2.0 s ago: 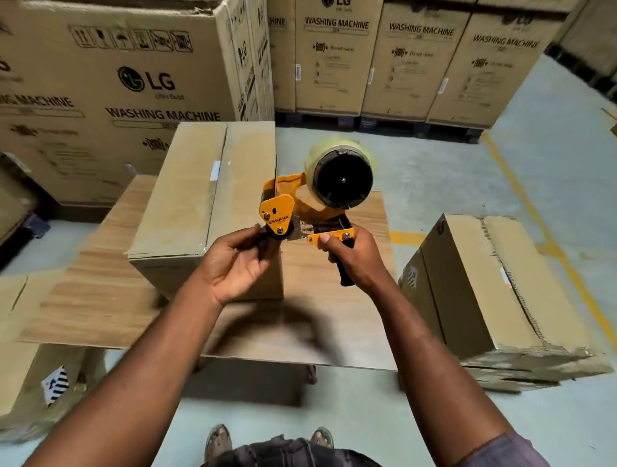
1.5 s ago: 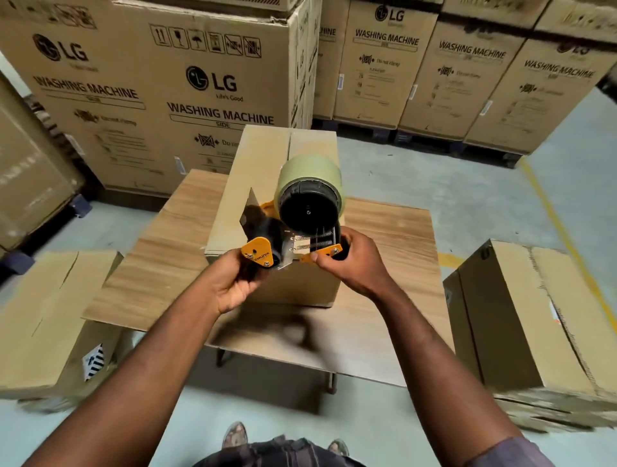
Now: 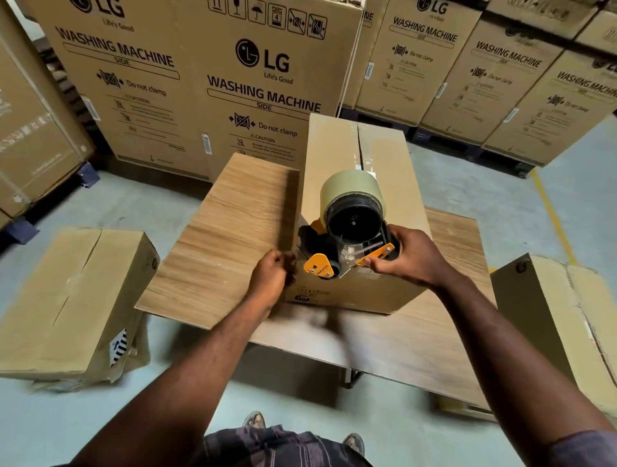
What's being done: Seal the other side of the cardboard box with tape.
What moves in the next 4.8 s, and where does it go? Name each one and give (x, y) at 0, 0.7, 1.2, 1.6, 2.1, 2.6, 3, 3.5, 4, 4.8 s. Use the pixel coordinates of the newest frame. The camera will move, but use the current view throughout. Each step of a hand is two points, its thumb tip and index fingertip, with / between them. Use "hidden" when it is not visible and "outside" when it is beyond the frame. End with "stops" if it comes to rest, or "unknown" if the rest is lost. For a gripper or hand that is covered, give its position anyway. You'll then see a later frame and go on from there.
orange tape dispenser with tape roll: (345, 234) (339, 238) (397, 251) (392, 253) (448, 260) (476, 262) (478, 267) (470, 278) (445, 308) (466, 308)
left hand: (286, 256)/(293, 257) (294, 247)/(293, 234) (301, 244)/(301, 236) (354, 292)/(341, 239) (394, 294)/(389, 251) (408, 290)/(401, 256) (426, 295)/(434, 258) (430, 293)/(430, 259) (424, 292)/(426, 258) (429, 295)/(432, 257)
right hand: (368, 260)/(373, 248) (364, 267)/(379, 264) (427, 281)/(425, 272) (423, 282)/(425, 271) (466, 291)/(473, 284) (490, 295)/(496, 292) (491, 295)/(493, 283) (487, 306)/(492, 298) (470, 328)/(491, 326) (447, 319)/(448, 330)

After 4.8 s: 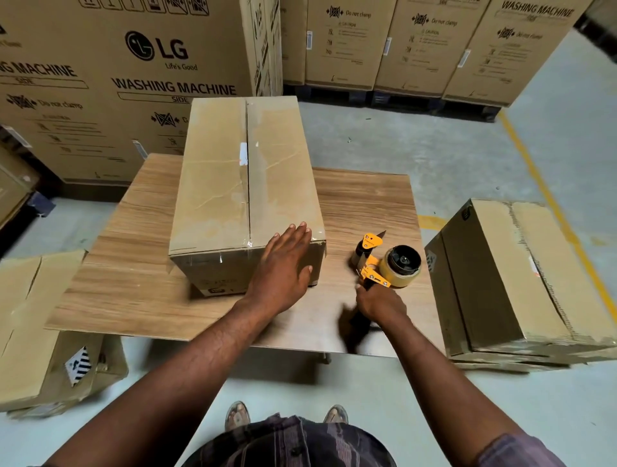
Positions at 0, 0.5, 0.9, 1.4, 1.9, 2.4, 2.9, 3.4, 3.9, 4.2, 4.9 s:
left hand: (310, 262)/(307, 223) (308, 265)/(307, 224) (310, 261)/(307, 228) (307, 247)/(302, 233) (300, 249)/(302, 233) (277, 248)/(277, 234) (271, 261)/(275, 234) (239, 253)/(235, 235) (195, 256)/(192, 233) (182, 252)/(176, 232) (178, 276)/(167, 258)
right hand: (357, 282)/(366, 292) (319, 241)/(312, 243) (302, 271)/(319, 245) (314, 244)/(309, 223) (323, 252)/(314, 227) (305, 258)/(300, 231) (302, 255)/(289, 228) (266, 252)/(269, 235) (235, 250)/(244, 224) (205, 248)/(220, 211) (170, 250)/(185, 216)

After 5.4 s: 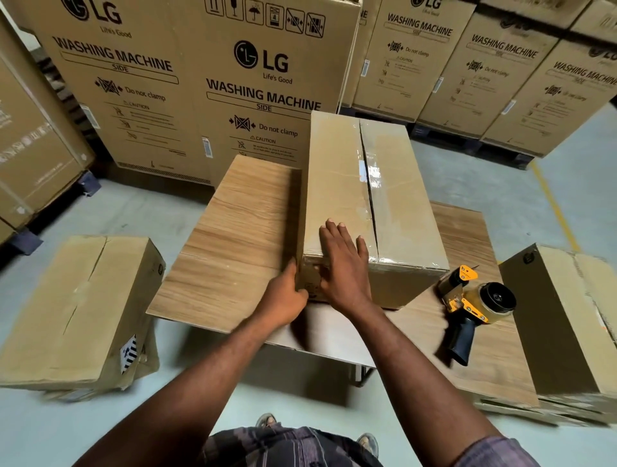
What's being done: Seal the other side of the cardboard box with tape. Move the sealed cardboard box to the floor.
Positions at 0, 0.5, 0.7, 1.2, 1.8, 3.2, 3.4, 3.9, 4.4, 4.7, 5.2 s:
taped cardboard box with white label: (369, 202) (369, 202) (369, 202) (368, 197) (360, 198) (377, 220) (389, 229) (464, 324) outside outside outside
left hand: (302, 289)/(300, 259) (325, 268)/(324, 225) (331, 279)/(337, 240) (319, 228)/(305, 202) (331, 163)/(309, 152) (356, 171)/(348, 159) (369, 182)/(361, 169) (459, 287)/(438, 257) outside outside outside
right hand: (319, 270)/(324, 227) (346, 260)/(362, 234) (398, 269)/(418, 246) (412, 226)/(442, 229) (404, 159)/(413, 175) (436, 175)/(431, 191) (458, 184)/(451, 200) (580, 281)/(552, 293) outside outside outside

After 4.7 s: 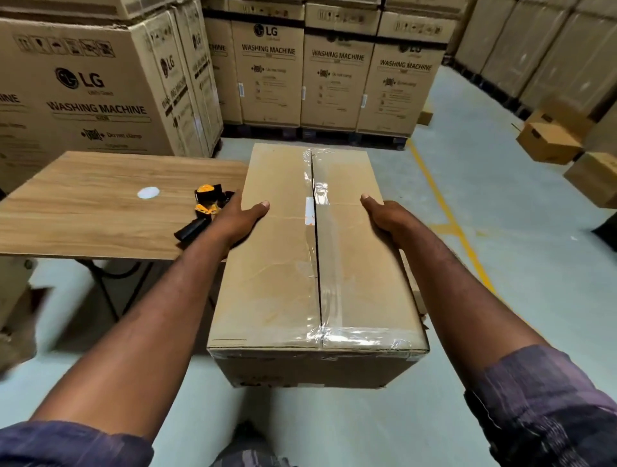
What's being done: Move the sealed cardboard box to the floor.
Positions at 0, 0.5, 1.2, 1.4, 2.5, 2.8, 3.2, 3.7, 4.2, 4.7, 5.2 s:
taped cardboard box with white label: (315, 246) (400, 223) (459, 196) (459, 197) (435, 208) (421, 220) (415, 231) (413, 235) (416, 227) stops
left hand: (269, 201)/(258, 193) (367, 179)/(353, 172) (445, 160)/(426, 157) (449, 163)/(424, 162) (420, 181)/(405, 177) (407, 195)/(389, 193) (399, 211)/(382, 206) (398, 218)/(384, 209) (418, 236)/(395, 230) (415, 249)/(394, 238) (350, 303)/(324, 294)
right hand: (363, 192)/(372, 211) (446, 176)/(443, 195) (500, 158)/(494, 169) (495, 160)/(488, 171) (464, 177)/(462, 186) (449, 191)/(447, 198) (441, 205)/(441, 211) (439, 211)/(442, 220) (450, 229)/(455, 232) (445, 247)/(445, 245) (367, 287)/(366, 279)

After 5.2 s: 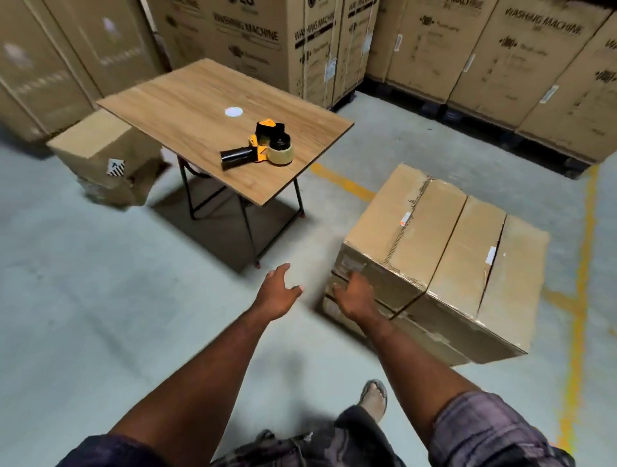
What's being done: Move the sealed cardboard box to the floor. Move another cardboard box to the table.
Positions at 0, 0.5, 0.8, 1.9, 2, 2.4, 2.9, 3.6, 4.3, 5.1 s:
creased cardboard box with striped hazard label: (106, 146) (106, 146) (106, 146) (106, 146) (106, 146) (106, 146) (106, 146) (118, 143) (118, 143) (73, 67)
left hand: (301, 288)/(287, 265) (187, 267)/(178, 252) (138, 216)/(130, 207) outside outside (9, 71)/(8, 69) (38, 65)/(39, 64) (86, 122)/(87, 115) (90, 118)/(89, 114) (29, 25)/(39, 33)
right hand: (334, 285)/(346, 279) (213, 270)/(227, 260) (165, 217)/(179, 212) (28, 104)/(45, 102) (29, 99)/(44, 99) (44, 78)/(59, 80) (68, 75)/(83, 79) (112, 124)/(129, 129) (116, 125)/(133, 130) (71, 36)/(91, 48)

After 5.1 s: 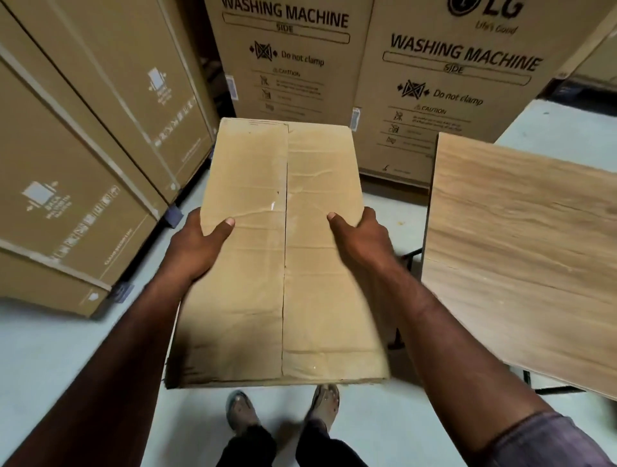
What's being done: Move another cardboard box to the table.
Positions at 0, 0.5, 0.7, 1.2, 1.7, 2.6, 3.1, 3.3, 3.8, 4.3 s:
creased cardboard box with striped hazard label: (284, 246) (358, 272) (400, 303) (563, 312) outside outside outside outside outside outside
left hand: (231, 215)/(216, 207) (303, 248)/(271, 233) (351, 290)/(312, 271) (597, 289)/(521, 266) outside outside outside outside outside outside
right hand: (334, 210)/(353, 213) (455, 243)/(470, 237) (527, 291)/(533, 279) outside outside outside outside outside outside outside

